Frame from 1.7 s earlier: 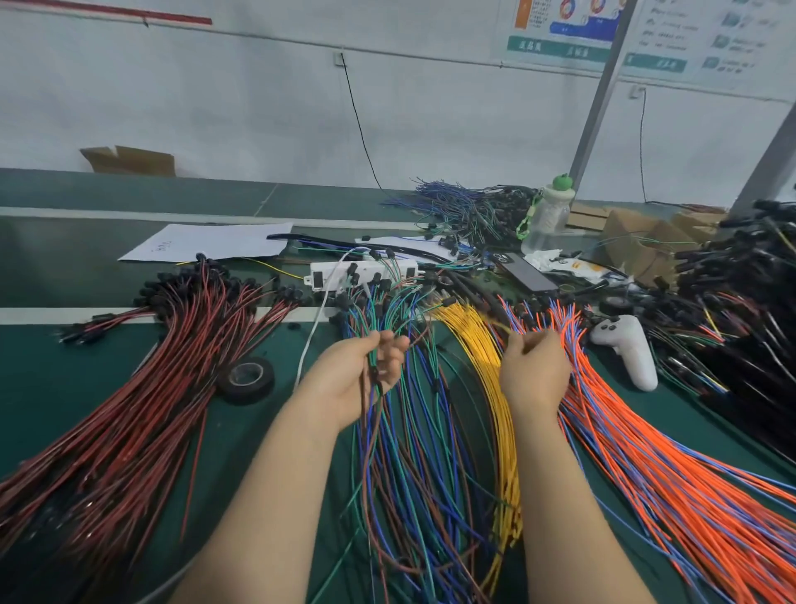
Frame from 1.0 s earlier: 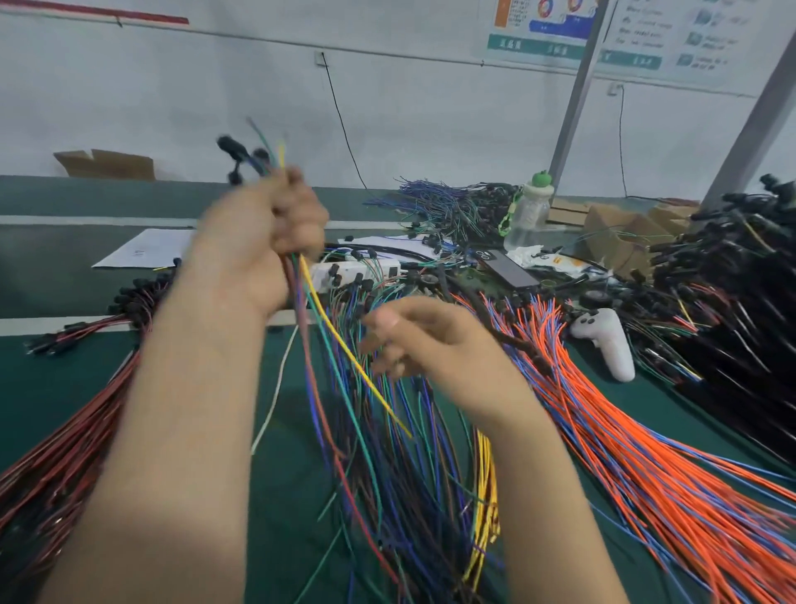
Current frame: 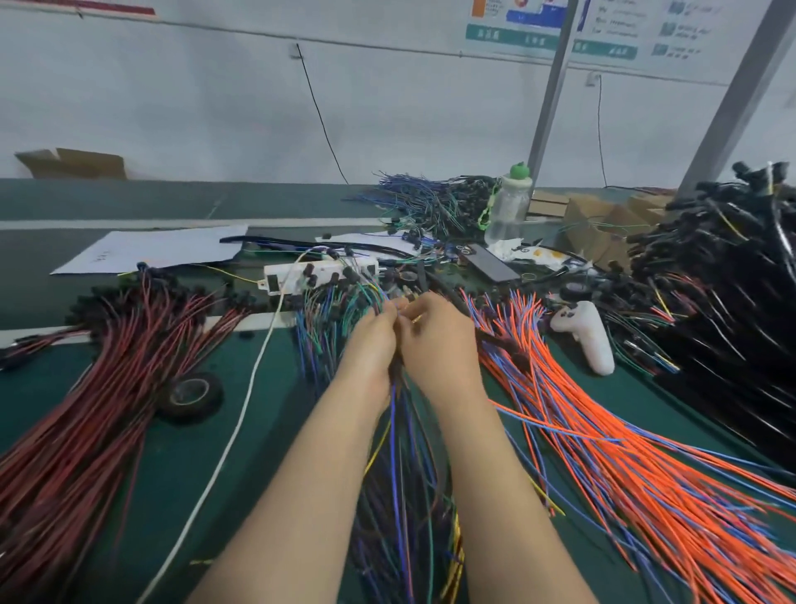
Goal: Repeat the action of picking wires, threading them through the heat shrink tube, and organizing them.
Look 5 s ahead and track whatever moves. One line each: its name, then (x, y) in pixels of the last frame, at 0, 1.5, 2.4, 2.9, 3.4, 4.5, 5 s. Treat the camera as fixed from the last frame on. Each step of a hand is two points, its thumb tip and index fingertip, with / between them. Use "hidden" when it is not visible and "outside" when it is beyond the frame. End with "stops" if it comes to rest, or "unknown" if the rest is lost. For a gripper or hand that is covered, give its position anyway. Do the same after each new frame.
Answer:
bundle of multicolored wires with black connectors: (394, 374) (470, 299) (494, 310) (495, 319) (485, 316) (607, 319) (485, 307)
black heat shrink tube: hidden hidden hidden hidden hidden (493, 250) (257, 321)
left hand: (393, 303)/(414, 299) (361, 321)/(376, 348) (385, 342)/(397, 357) (369, 345)/(384, 367) (392, 331)/(409, 347) (471, 256)/(490, 223) (393, 298)/(392, 311)
right hand: (405, 312)/(402, 313) (462, 260)/(434, 290) (489, 284)/(457, 306) (488, 293)/(458, 319) (469, 289)/(438, 319) (592, 298)/(552, 316) (428, 292)/(430, 312)

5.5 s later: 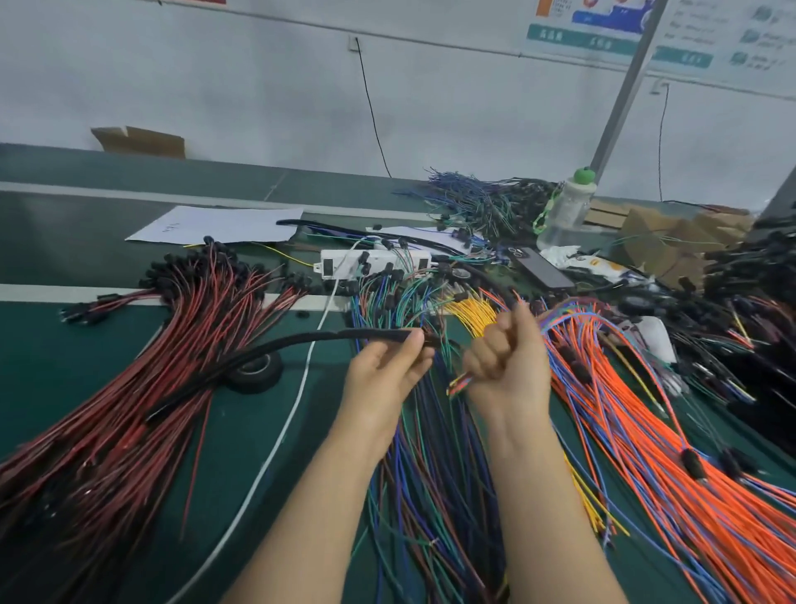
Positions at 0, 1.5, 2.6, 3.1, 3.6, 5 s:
bundle of multicolored wires with black connectors: (547, 318) (570, 333) (567, 324) (576, 328) (565, 340) (569, 345)
black heat shrink tube: (286, 341) (413, 268) (437, 293) (430, 313) (411, 299) (419, 275)
left hand: (419, 336)/(423, 338) (457, 374)/(465, 384) (459, 382)/(466, 387) (463, 364)/(475, 370) (466, 357)/(478, 351) (445, 336)/(464, 351)
right hand: (513, 300)/(507, 330) (556, 321)/(539, 337) (549, 308)/(523, 330) (560, 314)/(547, 335) (540, 318)/(534, 334) (540, 326)/(537, 339)

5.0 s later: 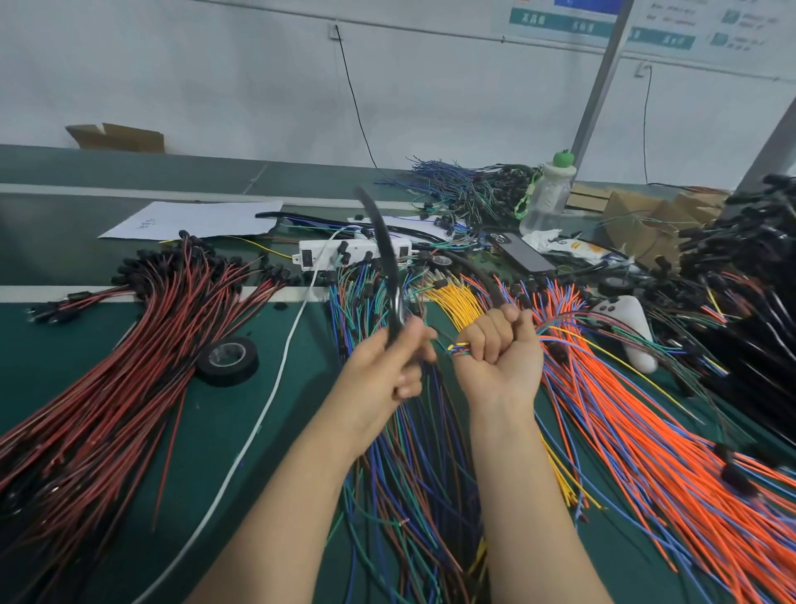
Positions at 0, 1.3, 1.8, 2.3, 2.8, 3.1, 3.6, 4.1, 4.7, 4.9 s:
bundle of multicolored wires with black connectors: (541, 325) (568, 322) (569, 323) (575, 325) (586, 328) (588, 324) (588, 325) (505, 315) (493, 328) (480, 338)
black heat shrink tube: (388, 259) (342, 325) (352, 333) (353, 333) (336, 336) (343, 347) (348, 354) (260, 305) (271, 330) (290, 332)
left hand: (417, 319)/(436, 334) (427, 322)/(439, 318) (427, 323)/(432, 319) (432, 324)/(440, 316) (443, 326)/(457, 325) (447, 329)/(455, 325) (450, 330)/(462, 323) (380, 291)/(398, 289) (389, 305)/(406, 304) (413, 312)/(428, 313)
right hand: (513, 307)/(509, 320) (546, 304)/(538, 316) (535, 312)/(523, 309) (548, 302)/(536, 312) (562, 307)/(551, 319) (573, 307)/(553, 316) (568, 298)/(544, 308) (521, 280)/(504, 269) (534, 304)/(514, 322) (498, 303)/(475, 325)

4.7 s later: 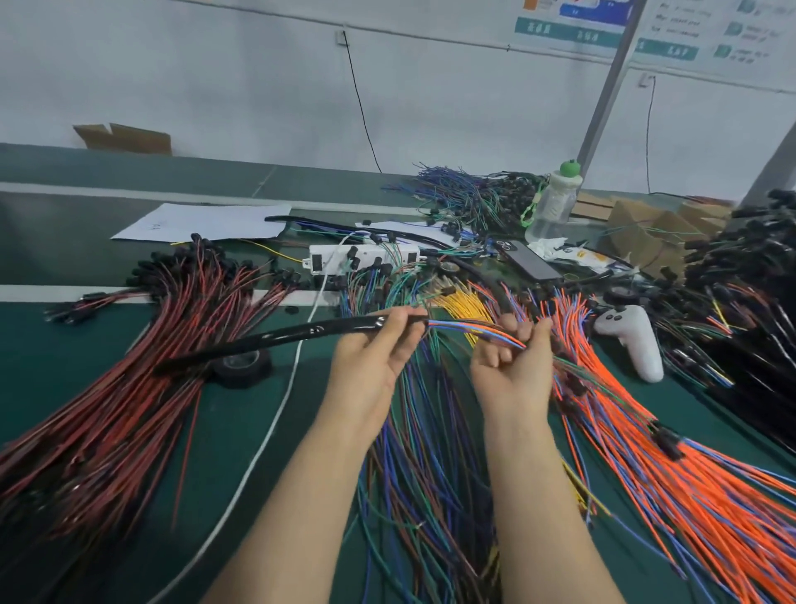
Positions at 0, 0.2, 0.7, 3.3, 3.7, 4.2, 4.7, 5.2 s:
bundle of multicolored wires with black connectors: (504, 336) (491, 346) (473, 340) (359, 311) (346, 265) (350, 279) (347, 261) (450, 242)
black heat shrink tube: (289, 335) (307, 337) (293, 333) (297, 324) (288, 270) (282, 286) (296, 265) (443, 243)
left hand: (404, 312)/(420, 312) (426, 319)/(442, 321) (380, 299)/(402, 315) (422, 285)/(442, 303) (427, 258)/(452, 282) (405, 256)/(428, 276) (472, 263)/(498, 284) (494, 245)/(472, 220)
right hand: (544, 313)/(526, 331) (508, 312)/(487, 334) (503, 315)/(474, 328) (512, 315)/(484, 320) (538, 313)/(511, 338) (499, 304)/(475, 307) (501, 283)/(449, 305) (508, 207)/(487, 224)

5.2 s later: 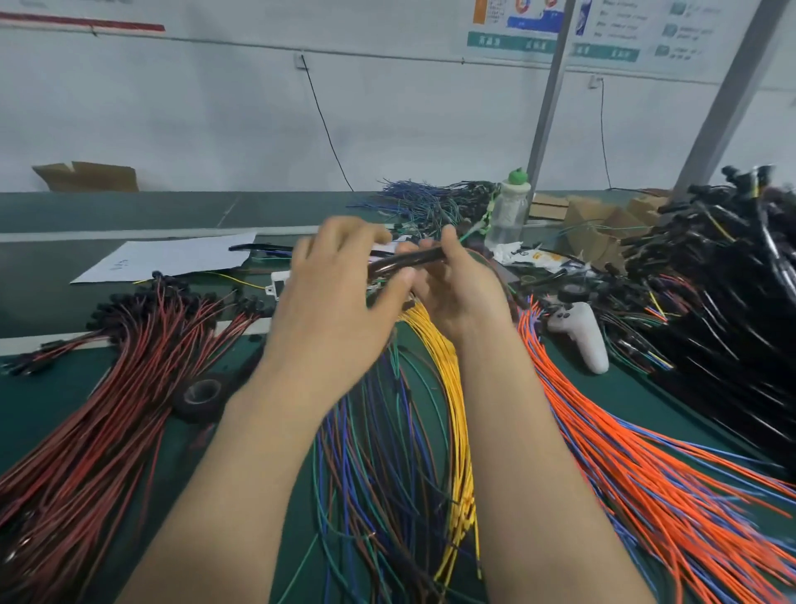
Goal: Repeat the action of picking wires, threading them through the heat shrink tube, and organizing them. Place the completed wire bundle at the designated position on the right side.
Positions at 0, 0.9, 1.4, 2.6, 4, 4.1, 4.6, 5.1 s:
bundle of multicolored wires with black connectors: (379, 268) outside outside hidden hidden hidden hidden hidden
black heat shrink tube: (373, 269) outside outside hidden hidden hidden hidden hidden
bunch of red, black, blue and green wires: hidden hidden hidden (179, 402) (284, 428) (300, 425) (296, 398) (296, 399)
left hand: (415, 269)/(398, 245) outside (652, 191)/(661, 196) (134, 337)/(145, 330) (288, 346)/(304, 349) (309, 334)/(323, 334) (319, 307)/(334, 321) (282, 315)/(300, 306)
right hand: (440, 227)/(421, 244) outside (662, 230)/(652, 218) (222, 331)/(226, 342) (373, 289)/(371, 297) (338, 311)/(341, 319) (366, 289)/(360, 318) (368, 244)/(365, 232)

